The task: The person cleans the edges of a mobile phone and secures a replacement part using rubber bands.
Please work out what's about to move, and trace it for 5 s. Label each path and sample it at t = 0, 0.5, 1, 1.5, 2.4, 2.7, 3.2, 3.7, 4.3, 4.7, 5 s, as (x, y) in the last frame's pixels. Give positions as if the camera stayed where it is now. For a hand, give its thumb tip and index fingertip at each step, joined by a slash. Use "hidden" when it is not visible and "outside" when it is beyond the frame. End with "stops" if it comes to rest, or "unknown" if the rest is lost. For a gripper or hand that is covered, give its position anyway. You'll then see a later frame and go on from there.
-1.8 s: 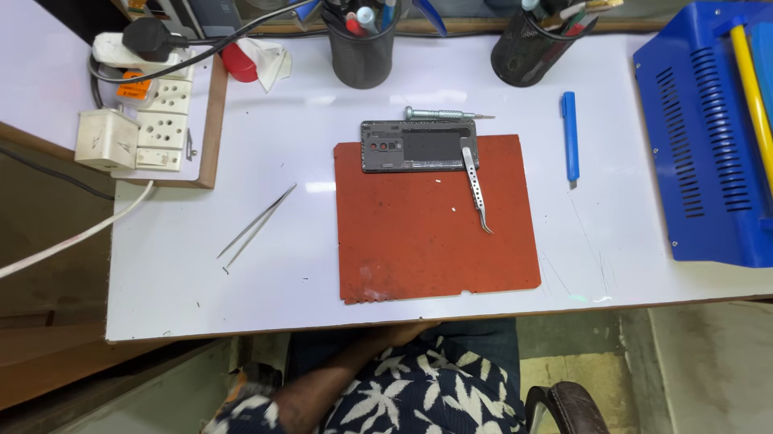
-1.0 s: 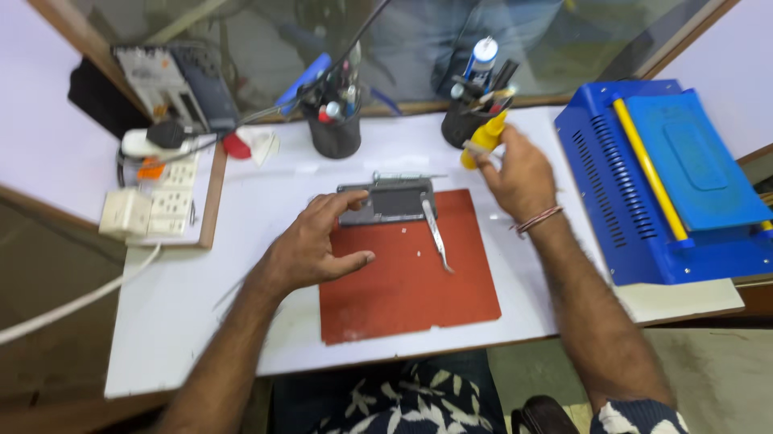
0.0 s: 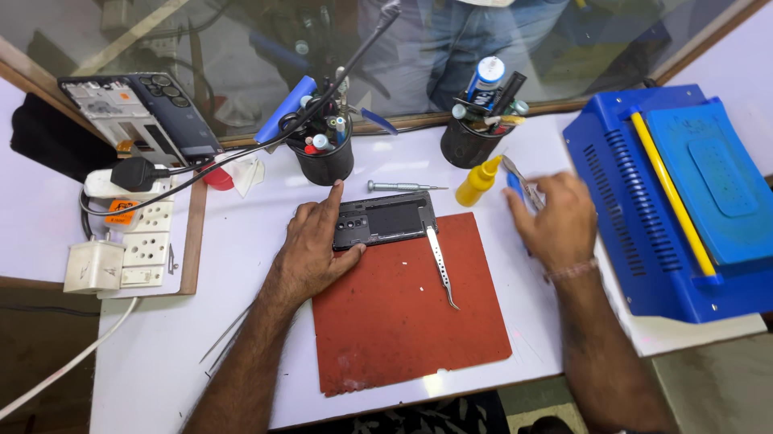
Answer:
curved perforated steel tweezers: (440, 265) (456, 261) (490, 246) (483, 239) stops
black phone back cover: (380, 221) (379, 210) (376, 209) (365, 216) stops
black smartphone: hidden hidden hidden outside hidden hidden hidden (443, 293) (398, 293) (412, 302) (399, 310)
left hand: (359, 252)/(335, 183) (357, 242)/(334, 176) (354, 234)/(325, 169) (340, 214)/(319, 162) unknown
right hand: (507, 203)/(523, 195) (459, 270)/(468, 269) (485, 247)/(501, 239) (528, 169)/(534, 168) unknown

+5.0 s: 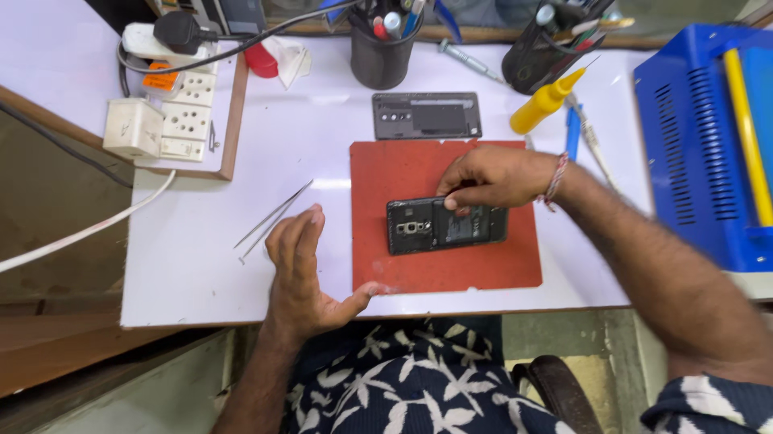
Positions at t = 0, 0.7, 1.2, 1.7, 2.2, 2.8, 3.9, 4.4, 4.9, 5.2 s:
worn pale toothbrush: (595, 145) (607, 107) (619, 116) (647, 181) (619, 168) (592, 156) hidden hidden (604, 180) (604, 180)
black phone back cover: (426, 116) (426, 116) (426, 116) (426, 116) (426, 116) (426, 116) (412, 129) (389, 87) (380, 322) (369, 323)
left hand: (377, 286)/(315, 219) (371, 267)/(318, 213) (367, 272)/(334, 228) (389, 296)/(363, 244) (410, 267)/(392, 180) (341, 248)/(310, 183) (331, 262)/(287, 210) (303, 287)/(261, 242) (367, 375)/(367, 273) (350, 376)/(354, 278)
right hand: (451, 206)/(445, 204) (590, 132)/(588, 117) (606, 122)/(612, 111) (635, 194)/(630, 166) (612, 230)/(600, 229) (602, 167)/(590, 144) (431, 116)/(421, 83) (429, 83)/(421, 76) (422, 321)/(408, 277) (423, 366)/(421, 273)

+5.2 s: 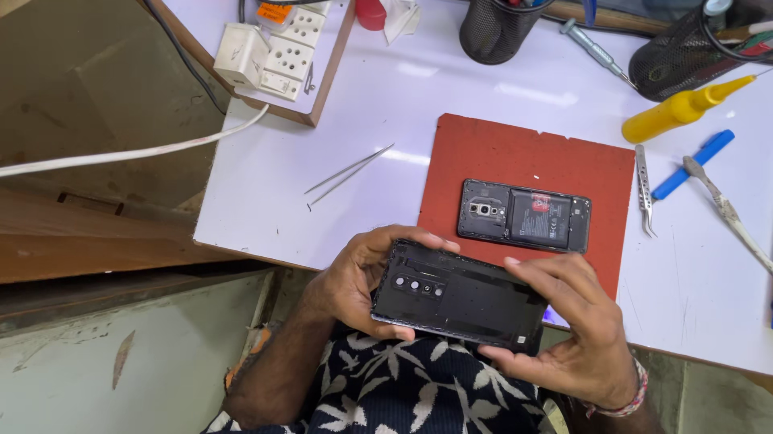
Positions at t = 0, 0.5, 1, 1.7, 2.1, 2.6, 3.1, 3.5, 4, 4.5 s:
black phone back cover: (460, 297) (483, 317) (421, 279) (490, 365) (543, 205) (524, 201) (522, 202) (521, 206) (528, 220) (523, 222)
left hand: (410, 341)/(437, 246) (444, 364)/(476, 276) (399, 336)/(407, 220) (430, 396)/(498, 329) (456, 274)/(463, 149) (465, 231)/(481, 159) (467, 236)/(479, 153) (464, 243)/(478, 164) (398, 294)/(397, 276) (385, 316)/(383, 298)
right hand: (484, 353)/(507, 261) (488, 366)/(505, 276) (563, 332)/(613, 242) (582, 376)/(492, 352) (568, 260)/(558, 211) (555, 251)/(537, 211) (549, 248)/(535, 195) (537, 245)/(536, 182) (532, 249)/(516, 189) (516, 245)/(511, 185)

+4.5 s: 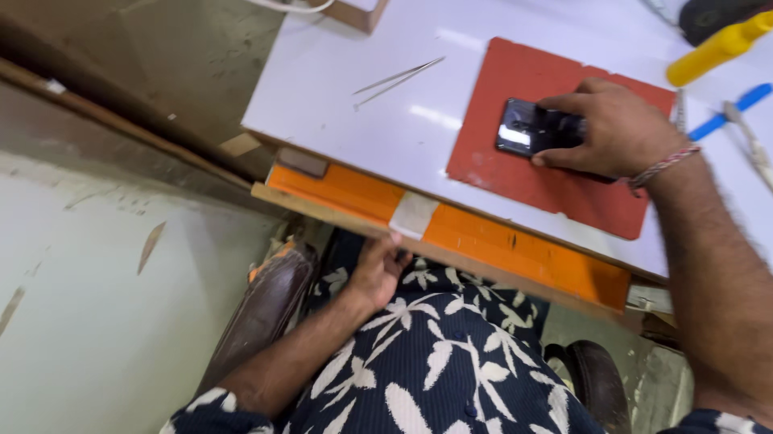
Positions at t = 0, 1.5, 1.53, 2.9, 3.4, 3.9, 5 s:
black smartphone: (553, 136) (552, 144) (550, 145) (597, 158) (685, 123) (633, 176) (601, 199)
yellow rubber band: hidden hidden hidden (580, 143) (616, 81) (628, 109) (610, 181)
orange-lined wooden drawer: (444, 235) (438, 258) stops
left hand: (392, 239)/(390, 227) (352, 395)/(358, 384) (351, 395)/(354, 378) (537, 185)/(576, 111) (443, 57)/(456, 65) (616, 193)/(667, 79) (574, 212)/(565, 175)
right hand: (539, 167)/(543, 109) (554, 178)/(542, 110) (555, 179)/(541, 111) (587, 187)/(585, 146) (685, 144)/(735, 88) (633, 198)/(641, 151) (608, 206)/(646, 180)

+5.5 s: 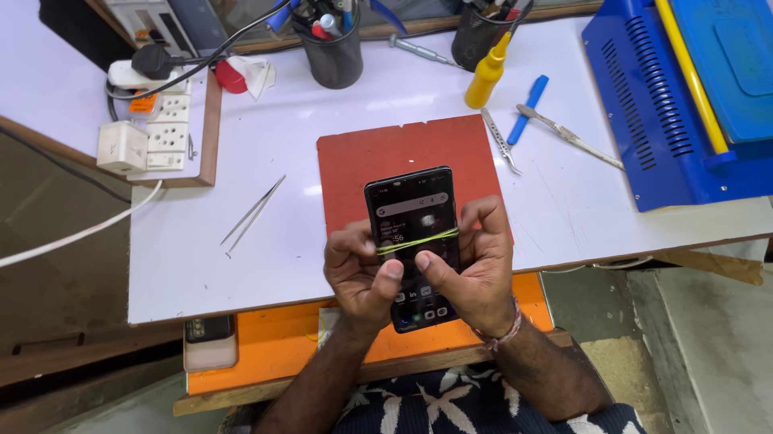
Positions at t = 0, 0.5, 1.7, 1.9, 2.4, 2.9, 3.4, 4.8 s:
black smartphone: (417, 248) (418, 243) (413, 243) (405, 238) (403, 234) (417, 229) (411, 229) (376, 210)
left hand: (391, 266)/(367, 249) (394, 260)/(373, 259) (387, 256)/(356, 227) (383, 251)/(355, 193) (410, 266)/(343, 181) (393, 262)/(360, 188) (387, 259)/(357, 190) (425, 242)/(426, 167)
right hand: (428, 254)/(460, 226) (425, 250)/(464, 224) (426, 252)/(453, 225) (426, 251)/(454, 216) (417, 250)/(442, 219) (432, 238)/(449, 207) (429, 240)/(446, 207) (443, 213)/(434, 204)

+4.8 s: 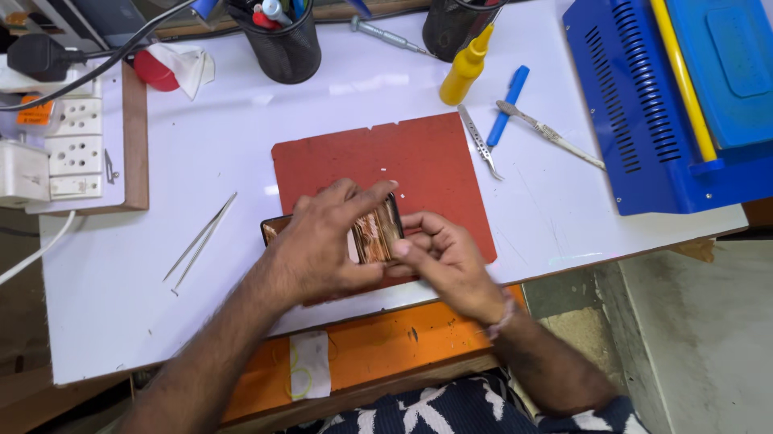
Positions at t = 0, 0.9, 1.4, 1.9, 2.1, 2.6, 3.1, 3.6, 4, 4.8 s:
yellow squeeze bottle: (464, 70) (474, 42) (354, 81) (326, 97) (325, 97) (330, 99) (311, 102) (256, 75) (273, 89) (273, 89)
worn pale toothbrush: (548, 133) (546, 154) (469, 180) (450, 186) (446, 188) (447, 186) (440, 184) (489, 107) (515, 151) (459, 326)
black smartphone: (335, 235) (321, 226) (321, 226) (321, 226) (321, 226) (321, 226) (321, 226) (321, 226) (318, 223) (371, 388)
left hand: (393, 269)/(390, 181) (481, 73)/(460, 29) (334, 97)/(346, 39) (307, 98)/(315, 61) (306, 97)/(314, 65) (306, 99)/(319, 63) (303, 117)/(302, 75) (287, 100)/(234, 52) (364, 258)/(350, 166) (392, 431)/(388, 333)
right hand: (412, 235)/(401, 222) (545, 123)/(529, 103) (447, 147)/(433, 131) (424, 153)/(408, 147) (422, 156)/(406, 150) (422, 153)/(407, 148) (424, 158)/(408, 151) (492, 123)/(479, 95) (503, 149)/(500, 133) (469, 329)/(451, 312)

